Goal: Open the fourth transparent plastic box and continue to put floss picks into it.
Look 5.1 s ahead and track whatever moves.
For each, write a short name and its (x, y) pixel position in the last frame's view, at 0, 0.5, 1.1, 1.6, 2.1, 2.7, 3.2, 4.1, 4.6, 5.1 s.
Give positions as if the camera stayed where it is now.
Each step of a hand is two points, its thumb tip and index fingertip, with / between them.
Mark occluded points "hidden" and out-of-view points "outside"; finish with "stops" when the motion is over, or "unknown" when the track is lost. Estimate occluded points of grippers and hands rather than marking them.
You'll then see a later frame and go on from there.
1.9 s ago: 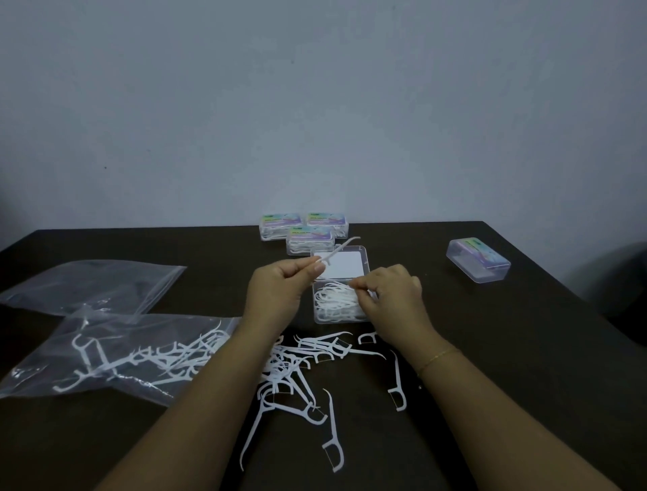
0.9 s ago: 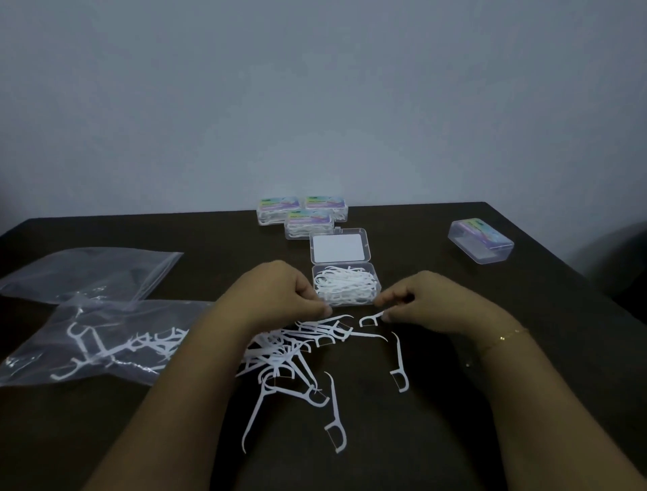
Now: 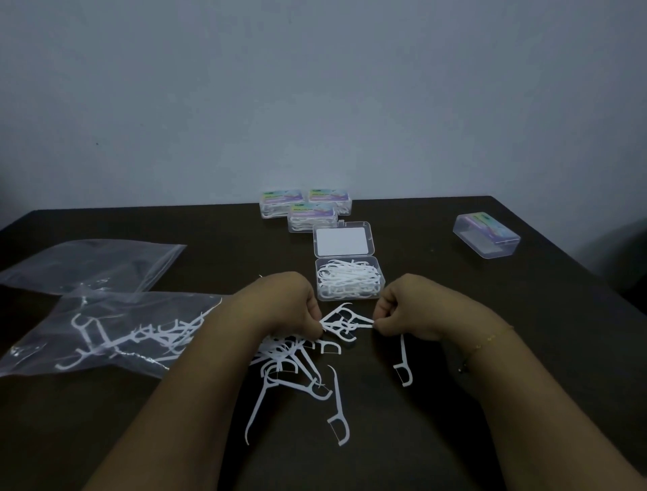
white floss pick: (362, 320) (366, 321) (354, 254) (367, 241) (371, 256) (365, 259) hidden hidden hidden hidden
small bunch of white floss picks: (332, 316) (330, 318) (312, 246) (348, 259) (343, 266) hidden hidden hidden hidden hidden
left hand: (322, 330)/(321, 329) (331, 327)/(323, 322) (315, 253)/(311, 252) (337, 243)/(343, 231) (319, 259)/(317, 248) (317, 267)/(321, 264) (350, 285)/(329, 250) (331, 268)/(326, 242) (343, 284)/(309, 234) (338, 278)/(318, 244)
right hand: (376, 325)/(374, 329) (381, 334)/(380, 333) (364, 261)/(364, 263) (378, 245)/(373, 240) (381, 255)/(383, 233) (384, 255)/(373, 247) (365, 266)/(364, 247) (376, 261)/(379, 247) (379, 248)/(371, 232) (371, 252)/(366, 239)

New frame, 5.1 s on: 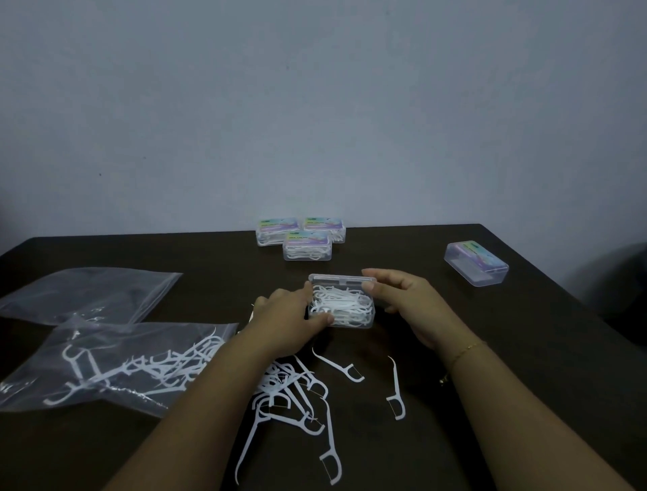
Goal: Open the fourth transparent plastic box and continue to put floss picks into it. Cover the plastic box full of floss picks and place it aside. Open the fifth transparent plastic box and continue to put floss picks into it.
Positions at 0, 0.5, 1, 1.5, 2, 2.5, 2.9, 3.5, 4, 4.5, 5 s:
clear plastic floss box: (342, 302) (339, 302) (339, 302) (316, 280) (308, 269) (302, 266) stops
clear plastic floss box: (476, 263) (476, 263) (476, 263) (476, 263) (476, 263) (481, 255) (454, 264) (342, 302) (328, 304) (337, 301) (330, 303)
left hand: (332, 307)/(312, 272) (331, 308)/(327, 269) (330, 309)/(325, 270) (311, 286)/(312, 267) (322, 283)/(322, 256) (428, 297)/(429, 266) (423, 298)/(422, 269) (347, 319)/(326, 261) (331, 329)/(298, 258) (331, 329)/(292, 257) (324, 322)/(291, 254)
right hand: (364, 282)/(359, 269) (360, 306)/(353, 297) (359, 308)/(349, 298) (335, 288)/(322, 274) (348, 274)/(336, 255) (451, 278)/(461, 245) (441, 277)/(441, 255) (342, 309)/(331, 293) (343, 342)/(331, 317) (337, 260)/(325, 246) (359, 265)/(356, 235)

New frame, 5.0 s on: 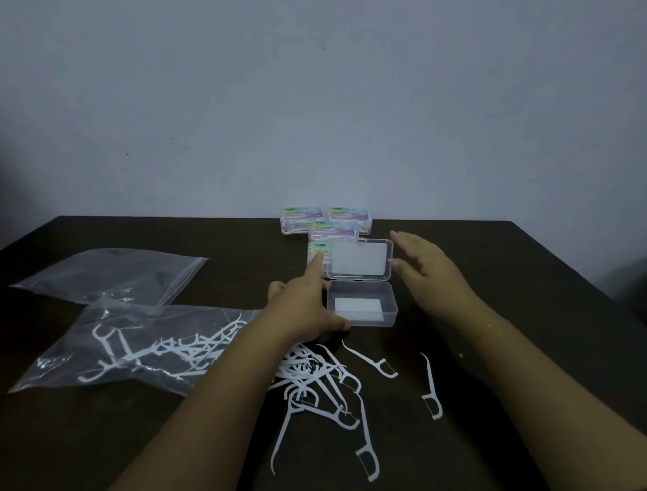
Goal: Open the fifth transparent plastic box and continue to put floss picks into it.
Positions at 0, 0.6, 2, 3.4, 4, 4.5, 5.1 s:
white floss pick: (432, 389) (419, 361) hidden outside outside outside (419, 448)
white floss pick: (371, 361) (371, 361) (394, 363) (361, 304) hidden hidden hidden
small bunch of white floss picks: hidden (321, 354) (354, 333) (352, 282) (373, 304) hidden hidden
left hand: (354, 315)/(320, 244) (331, 338)/(330, 322) (356, 336)/(349, 355) (345, 273)/(349, 274) (365, 280)/(374, 269) (368, 386)/(362, 330) (344, 428)/(347, 352)
right hand: (391, 259)/(389, 227) (422, 363)/(414, 372) (403, 377)/(409, 362) (393, 269)/(379, 268) (393, 284)/(382, 279) (425, 460)/(442, 424) (399, 442)/(422, 412)

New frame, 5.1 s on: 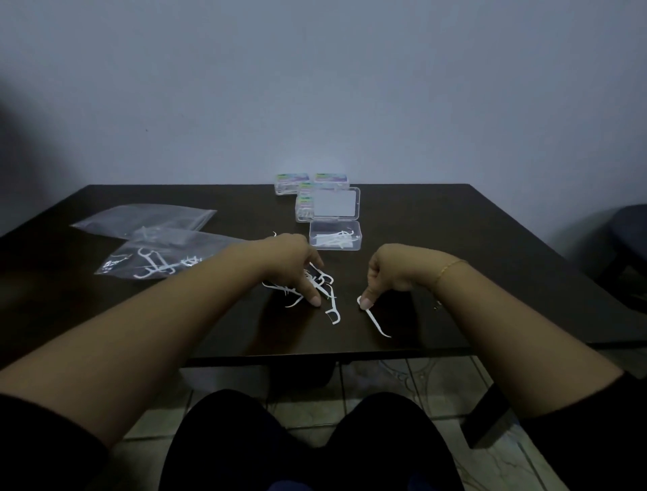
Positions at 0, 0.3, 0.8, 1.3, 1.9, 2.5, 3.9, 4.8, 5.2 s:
white floss pick: (372, 317) (348, 291) (339, 282) (340, 266) (356, 231) (368, 189) hidden hidden hidden
white floss pick: (334, 307) (334, 307) (352, 298) (361, 277) (372, 250) (369, 214) hidden hidden hidden
small bunch of white floss picks: hidden (304, 277) (301, 273) (299, 257) (309, 220) (325, 198) (310, 213) (323, 196) (349, 218)
left hand: (320, 303)/(324, 264) (307, 289)/(306, 259) (299, 293)/(300, 265) (292, 255)/(287, 260) (314, 220)/(316, 215) (326, 195)/(327, 191) (310, 201)/(311, 194) (318, 202)/(318, 193) (345, 219)/(350, 216)
right hand: (356, 308)/(373, 292) (329, 279)/(359, 281) (332, 288)/(342, 277) (347, 270)/(353, 267) (362, 240)/(366, 245) (364, 201)/(364, 207) (324, 213)/(326, 219) (351, 214)/(347, 219) (366, 207)/(363, 211)

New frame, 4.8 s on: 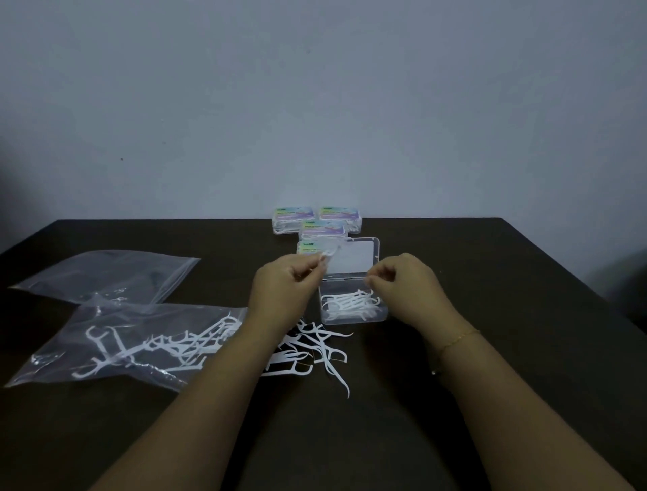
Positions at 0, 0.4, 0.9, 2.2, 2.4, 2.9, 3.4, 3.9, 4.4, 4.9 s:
small bunch of white floss picks: (330, 253) (363, 278) (353, 302) hidden hidden hidden hidden hidden hidden hidden
small bunch of white floss picks: hidden hidden hidden (289, 345) (289, 344) (292, 299) (308, 266) (327, 258) (352, 300) hidden
white floss pick: hidden hidden hidden (327, 346) (334, 341) (339, 332) (355, 262) (352, 299) hidden hidden
left hand: (324, 263)/(323, 248) (358, 281)/(365, 274) (331, 289)/(337, 272) (279, 353)/(266, 351) (279, 347)/(262, 347) (291, 299)/(284, 301) (316, 258)/(311, 264) (329, 265)/(331, 268) (355, 283)/(351, 270) (301, 307)/(290, 294)
right hand: (366, 274)/(360, 280) (385, 264)/(381, 271) (378, 270)/(372, 277) (343, 350)/(351, 341) (348, 338)/(354, 331) (350, 328)/(352, 337) (355, 269)/(359, 288) (361, 278)/(352, 275) (379, 264)/(368, 262) (346, 357)/(342, 350)

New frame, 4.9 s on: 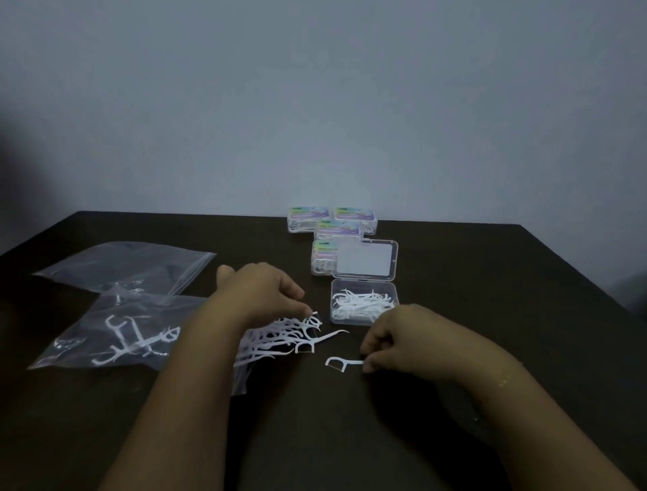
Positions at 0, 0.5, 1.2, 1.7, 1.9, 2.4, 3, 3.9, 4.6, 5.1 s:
white floss pick: (352, 362) (323, 350) (333, 349) (343, 356) (354, 360) (409, 246) (362, 294) hidden hidden hidden
small bunch of white floss picks: (308, 323) (303, 318) (311, 315) (317, 292) (321, 271) (371, 279) (358, 302) hidden hidden hidden
bunch of white floss picks: hidden hidden hidden (285, 356) (285, 356) (285, 356) (285, 356) (281, 368) (301, 356) (312, 353)
left hand: (315, 306)/(304, 294) (297, 336)/(309, 289) (303, 311)/(308, 303) (310, 287)/(312, 287) (319, 279)/(320, 269) (369, 280)/(372, 273) (347, 290)/(340, 264) (299, 279)/(292, 298) (289, 295)/(299, 306) (321, 357)/(313, 335)
right hand: (360, 359)/(356, 352) (322, 335)/(312, 322) (342, 343)/(340, 348) (352, 361)/(355, 366) (364, 368)/(364, 369) (404, 256)/(401, 261) (370, 276)/(364, 270) (298, 368)/(272, 358) (309, 362)/(315, 305) (329, 328)/(325, 321)

